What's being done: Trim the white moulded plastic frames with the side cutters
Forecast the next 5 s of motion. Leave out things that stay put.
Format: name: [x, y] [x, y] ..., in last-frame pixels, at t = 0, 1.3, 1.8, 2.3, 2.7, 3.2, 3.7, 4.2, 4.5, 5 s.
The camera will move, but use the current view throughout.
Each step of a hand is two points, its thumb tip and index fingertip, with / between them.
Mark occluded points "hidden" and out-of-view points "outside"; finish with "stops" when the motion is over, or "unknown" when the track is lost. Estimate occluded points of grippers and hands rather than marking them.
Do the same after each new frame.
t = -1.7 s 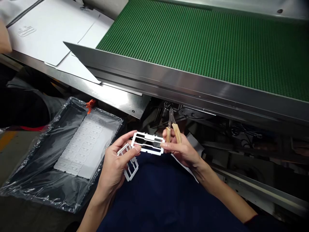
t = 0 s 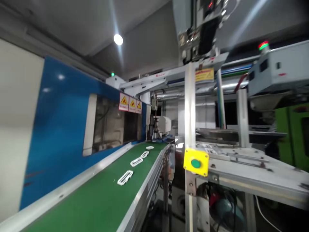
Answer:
side cutters with tan handles: hidden [190, 202] outside hidden hidden hidden hidden hidden outside outside

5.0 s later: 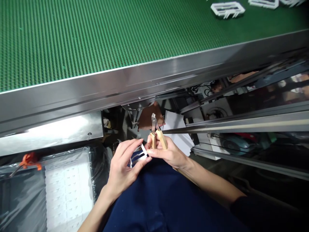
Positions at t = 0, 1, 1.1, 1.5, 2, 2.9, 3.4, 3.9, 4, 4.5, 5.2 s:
side cutters with tan handles: [156, 132] [170, 118] [176, 113] outside outside [148, 142] [152, 121] [150, 118] [146, 120] [140, 129] [136, 139]
bunch of white plastic frames: [131, 161] hidden hidden hidden hidden [113, 178] [113, 175] [119, 175] [108, 175] [113, 167] [127, 176]
white plastic frame: [227, 10] [227, 10] [227, 10] [220, 7] [223, 2] [134, 143] [127, 140] [130, 135] [132, 142] [134, 149] [138, 160]
right hand: [149, 153]/[149, 144] [162, 131]/[165, 128] [168, 127]/[171, 125] [246, 2]/outside outside [140, 160]/[142, 141] [144, 141]/[146, 133] [138, 132]/[142, 126] [138, 137]/[140, 130] [136, 144]/[135, 137] [133, 160]/[133, 152]

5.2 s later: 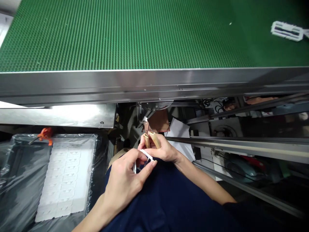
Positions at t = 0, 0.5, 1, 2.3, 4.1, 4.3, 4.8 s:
side cutters with tan handles: [149, 135] [146, 140] [146, 142] [159, 151] [152, 138] [153, 139] [153, 146]
bunch of white plastic frames: [135, 167] [126, 164] hidden [131, 155] [125, 172] [128, 168] [130, 167]
white plastic frame: [146, 156] [143, 169] [142, 170] [143, 170] [130, 166] [135, 162] [131, 161]
left hand: [152, 163]/[145, 163] [143, 158]/[143, 155] [140, 157]/[141, 161] [142, 153]/[138, 159] [124, 151]/[131, 147] [127, 149]/[134, 143] [127, 147]/[137, 146]
right hand: [144, 153]/[144, 146] [141, 159]/[142, 151] [141, 161]/[143, 152] [168, 155]/[161, 147] [151, 146]/[150, 138] [153, 145]/[151, 140] [155, 150]/[153, 144]

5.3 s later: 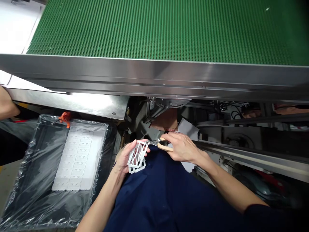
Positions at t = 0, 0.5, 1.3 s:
side cutters with tan handles: [161, 144] [162, 144] [164, 136]

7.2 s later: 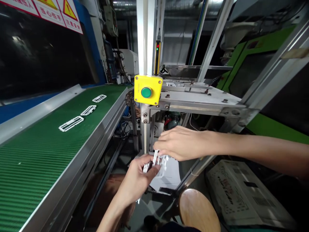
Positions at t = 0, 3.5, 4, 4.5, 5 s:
bunch of white plastic frames: [147, 168] hidden hidden hidden outside

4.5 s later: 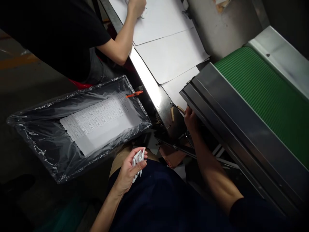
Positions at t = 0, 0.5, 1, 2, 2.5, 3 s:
bunch of white plastic frames: [138, 164] [156, 175] [166, 177] [170, 195] [170, 196] [170, 199]
slim metal trimming knife: [182, 110] [170, 164] [179, 174] [191, 201] [189, 203] [186, 203]
left hand: [146, 160]/[144, 149] [163, 172]/[164, 166] [175, 186]/[168, 169] [177, 207]/[175, 183] [176, 210]/[175, 186] [177, 211]/[174, 188]
right hand: [184, 111]/[182, 112] [163, 167]/[163, 168] [184, 172]/[176, 171] [187, 209]/[181, 199] [183, 209]/[180, 200] [181, 210]/[178, 198]

